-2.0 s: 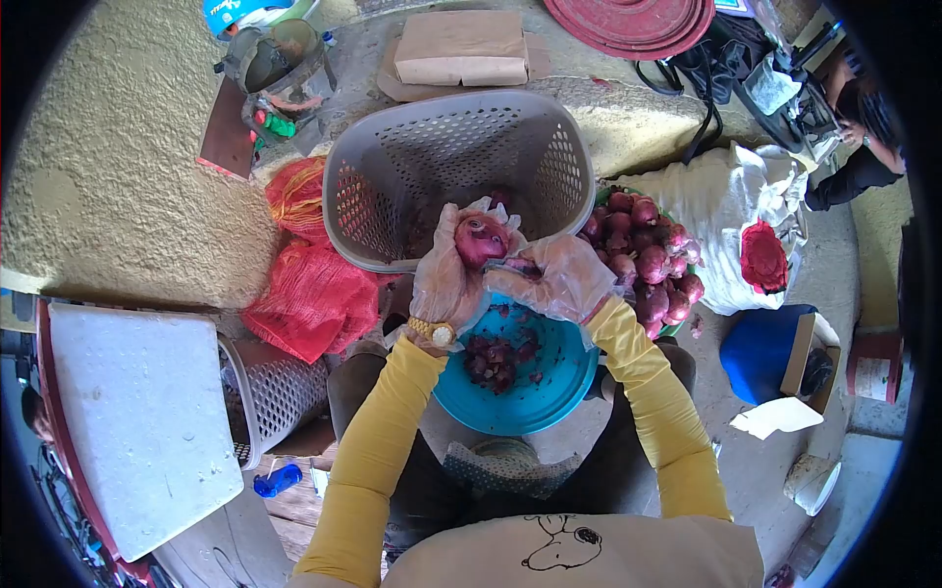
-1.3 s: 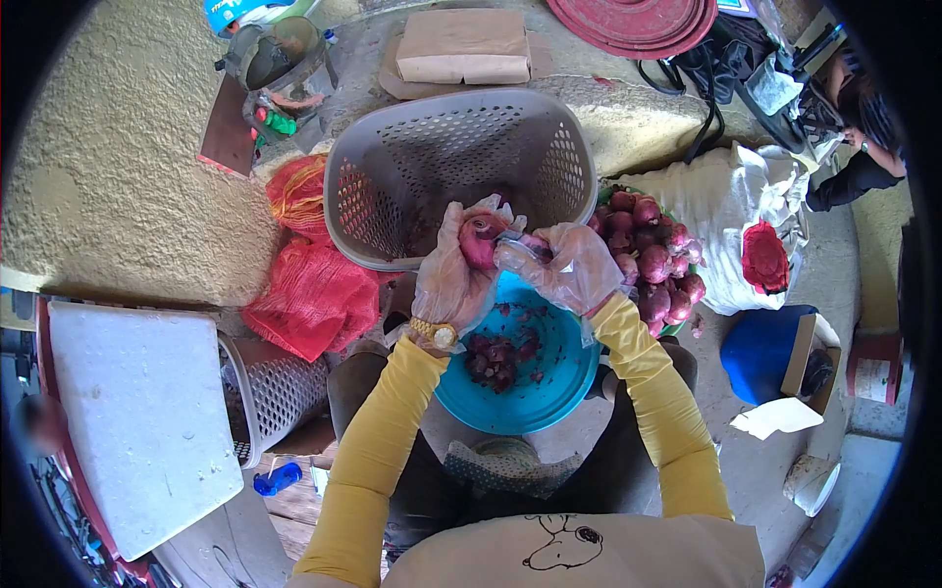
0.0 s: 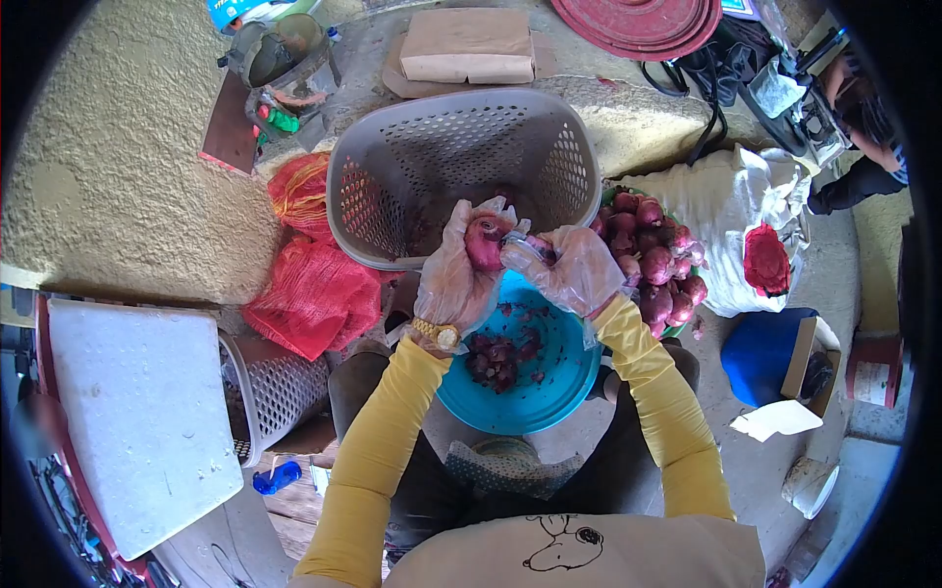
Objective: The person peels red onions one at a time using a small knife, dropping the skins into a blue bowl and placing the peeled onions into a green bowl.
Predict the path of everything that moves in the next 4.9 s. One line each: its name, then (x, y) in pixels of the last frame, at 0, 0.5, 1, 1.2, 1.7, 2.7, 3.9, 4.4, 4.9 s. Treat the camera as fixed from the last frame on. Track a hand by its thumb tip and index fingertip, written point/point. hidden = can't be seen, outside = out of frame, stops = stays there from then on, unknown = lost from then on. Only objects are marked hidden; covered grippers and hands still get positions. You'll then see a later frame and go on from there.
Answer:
red onion: (487, 243) (488, 244) (471, 241) (478, 247) (491, 248) (471, 232) (486, 250) stops
small knife with pink handle: (536, 247) (535, 263) (527, 291) (539, 254) (534, 254) (517, 312) (532, 250) stops
left hand: (453, 205)/(497, 202) (451, 207)/(494, 211) (435, 205)/(473, 207) (444, 210)/(486, 214) (457, 209)/(496, 220) (442, 204)/(474, 201) (462, 212)/(494, 209) (462, 212)/(495, 210) (462, 209)/(495, 218)
right hand: (506, 260)/(544, 258) (505, 280)/(534, 268) (511, 326)/(535, 296) (510, 284)/(546, 261) (505, 279)/(539, 257) (510, 336)/(543, 312) (502, 276)/(536, 257) (506, 267)/(534, 262) (508, 272)/(542, 260)

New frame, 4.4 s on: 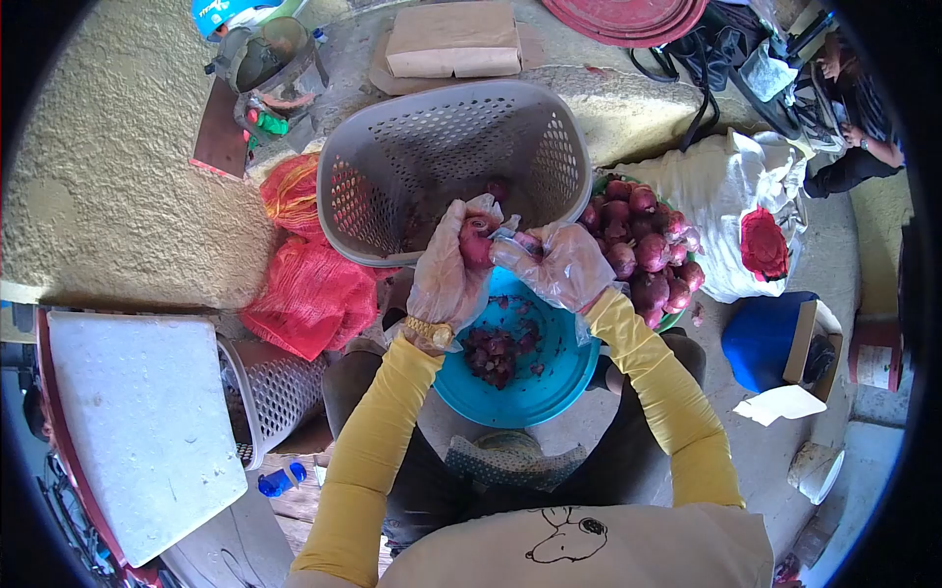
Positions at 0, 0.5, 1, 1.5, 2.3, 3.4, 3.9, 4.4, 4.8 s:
red onion: (477, 243) (476, 242) (480, 240) (482, 235) (486, 241) (468, 233) (450, 232) (469, 240) (474, 239)
small knife with pink handle: (523, 241) (525, 238) (526, 239) (533, 230) (536, 238) (518, 269) (518, 300) (522, 233) (515, 236)
left hand: (449, 206)/(483, 202) (448, 203)/(482, 210) (449, 205)/(485, 201) (447, 204)/(482, 197) (453, 207)/(484, 203) (436, 198)/(473, 202) (422, 198)/(452, 202) (439, 205)/(470, 203) (450, 205)/(485, 203)
right hand: (495, 259)/(525, 253) (497, 263)/(532, 250) (498, 255)/(534, 256) (504, 246)/(536, 250) (505, 243)/(539, 261) (512, 270)/(524, 253) (509, 326)/(553, 296) (494, 266)/(520, 249) (487, 271)/(523, 249)

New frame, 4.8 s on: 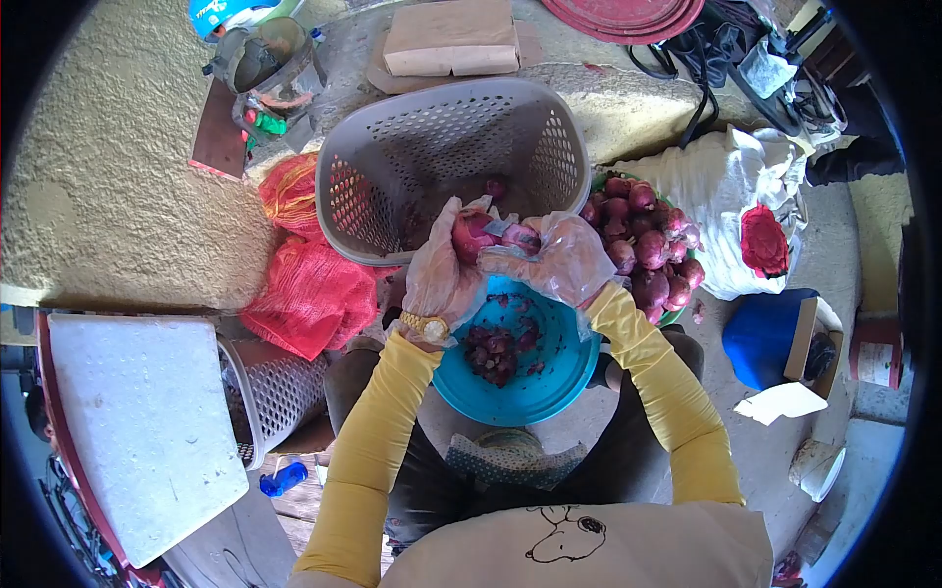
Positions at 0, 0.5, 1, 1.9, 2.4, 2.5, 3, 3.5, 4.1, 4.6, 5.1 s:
red onion: (473, 237) (473, 237) (474, 236) (476, 237) (469, 232) (469, 231) (452, 229) (465, 234) (474, 236) stops
small knife with pink handle: (514, 234) (513, 237) (515, 236) (520, 243) (515, 267) (517, 270) (518, 281) (510, 222) (520, 230) stops
left hand: (448, 203)/(483, 201) (450, 200)/(488, 200) (446, 201)/(483, 200) (447, 201)/(483, 200) (439, 198)/(471, 201) (441, 195)/(471, 200) (421, 197)/(445, 197) (428, 199)/(463, 195) (447, 204)/(484, 200) stops
right hand: (485, 269)/(522, 246) (488, 267)/(520, 247) (489, 267)/(524, 248) (491, 262)/(519, 259) (495, 295)/(515, 263) (501, 299)/(524, 268) (503, 311)/(548, 280) (503, 244)/(511, 245) (496, 267)/(533, 244) (494, 264)/(524, 251) (492, 264)/(526, 248)

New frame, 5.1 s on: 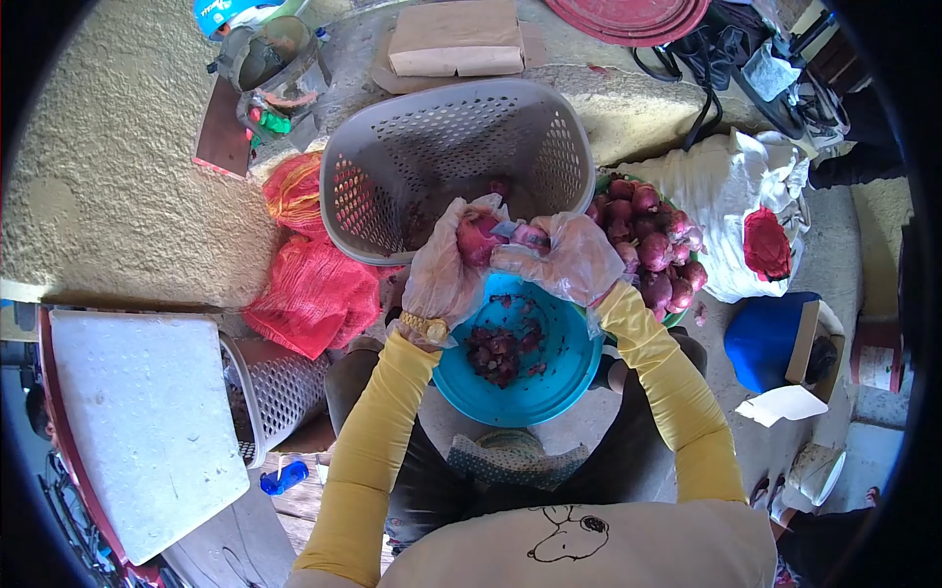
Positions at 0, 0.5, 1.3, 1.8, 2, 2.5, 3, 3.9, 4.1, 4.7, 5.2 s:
red onion: (478, 238) (477, 238) (476, 241) (467, 248) (453, 252) (424, 258) (440, 247) (441, 234) (448, 234) (451, 230) (453, 228)
small knife with pink handle: (521, 234) (522, 235) (518, 237) (524, 244) (509, 246) (479, 248) (520, 231) (492, 224) stops
left hand: (451, 203)/(489, 201) (451, 203)/(486, 202) (450, 206)/(488, 203) (437, 214)/(476, 210) (424, 220)/(458, 217) (384, 225)/(426, 216) (406, 215)/(449, 211) (406, 206)/(444, 202) (420, 205)/(455, 200) (426, 201)/(461, 199) (432, 198)/(466, 198)
right hand: (497, 265)/(530, 250) (495, 265)/(533, 250) (494, 266)/(534, 248) (492, 274)/(533, 262) (477, 279)/(516, 262) (439, 290)/(496, 269) (488, 265)/(524, 252) (467, 258)/(503, 247) (456, 257)/(511, 239) (462, 251)/(511, 231) (465, 252)/(509, 236)

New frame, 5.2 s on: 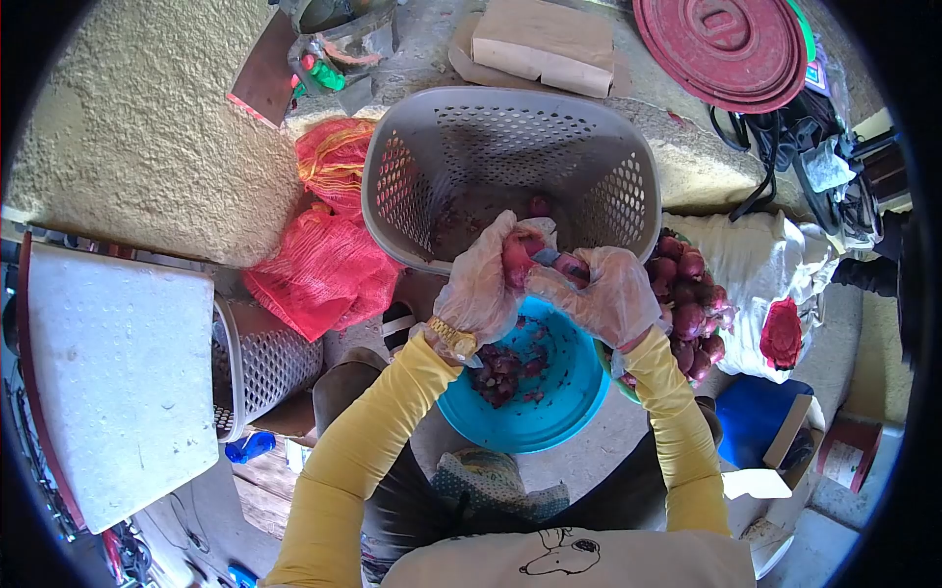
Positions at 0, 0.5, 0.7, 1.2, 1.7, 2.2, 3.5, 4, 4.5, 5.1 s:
red onion: (520, 259) (519, 261) (518, 259) (514, 261) (515, 268) (494, 253) (520, 270) (523, 282) (485, 272) (455, 272)
small knife with pink handle: (564, 263) (564, 264) (564, 262) (560, 264) (557, 274) (538, 328) (833, 347) (546, 65) (375, 148) (505, 244)
red cloth: (780, 332) (780, 332) (780, 332) (780, 332) (780, 332) (780, 332) (794, 345) (495, 125) (335, 279) (335, 279)
left hand: (506, 219)/(541, 230) (502, 219)/(537, 228) (499, 219)/(535, 227) (494, 217)/(534, 228) (495, 223)/(533, 239) (470, 207)/(511, 218) (499, 225)/(537, 241) (497, 245)/(530, 252) (475, 256)/(487, 233) (426, 238)/(456, 237)
right hand: (531, 293)/(573, 281) (534, 294)/(582, 276) (533, 292)/(583, 276) (529, 285)/(573, 279) (527, 290)/(558, 298) (547, 349)/(560, 327) (817, 347)/(818, 353) (529, 88)/(511, 64) (355, 182)/(369, 173) (508, 272)/(499, 276)

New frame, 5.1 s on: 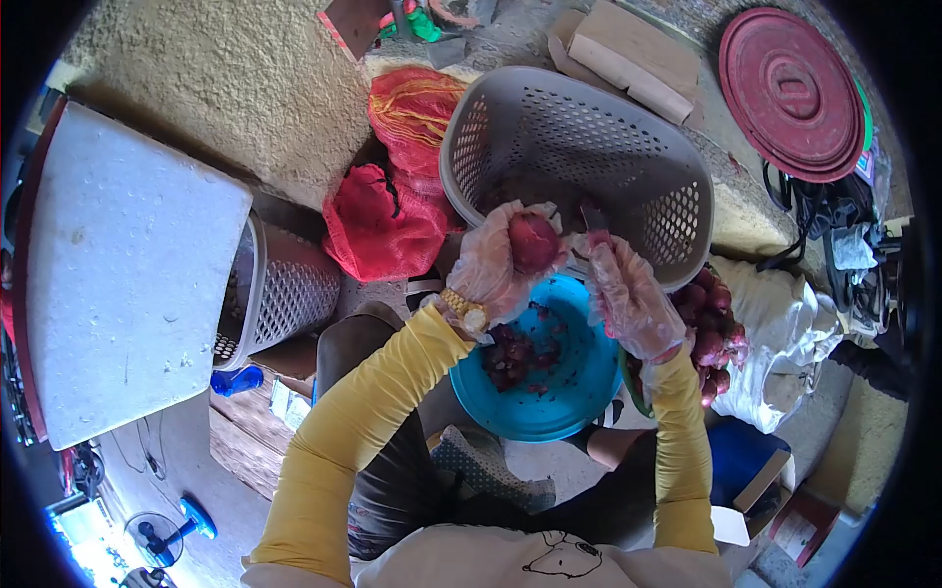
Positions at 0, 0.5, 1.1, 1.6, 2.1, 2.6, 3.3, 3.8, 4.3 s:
red onion: (533, 243) (541, 234) (499, 253) (465, 286) (479, 302) (476, 303) stops
small knife with pink handle: (596, 228) (618, 221) (585, 233) (525, 280) (512, 285) (506, 293) (507, 297) (505, 298) (500, 291)
left hand: (514, 202)/(541, 210) (517, 200)/(544, 209) (482, 214)/(510, 222) (437, 249)/(472, 249) (446, 261)/(473, 273) (452, 267)/(482, 268) (461, 269)/(484, 276) (440, 264)/(476, 270) (454, 269)/(474, 272)
right hand: (597, 254)/(579, 257) (609, 252)/(605, 243) (584, 257)/(587, 239) (528, 309)/(511, 298) (486, 337)/(518, 286) (486, 338)/(517, 294) (480, 335)/(512, 307) (478, 322)/(503, 310) (470, 335)/(504, 295)

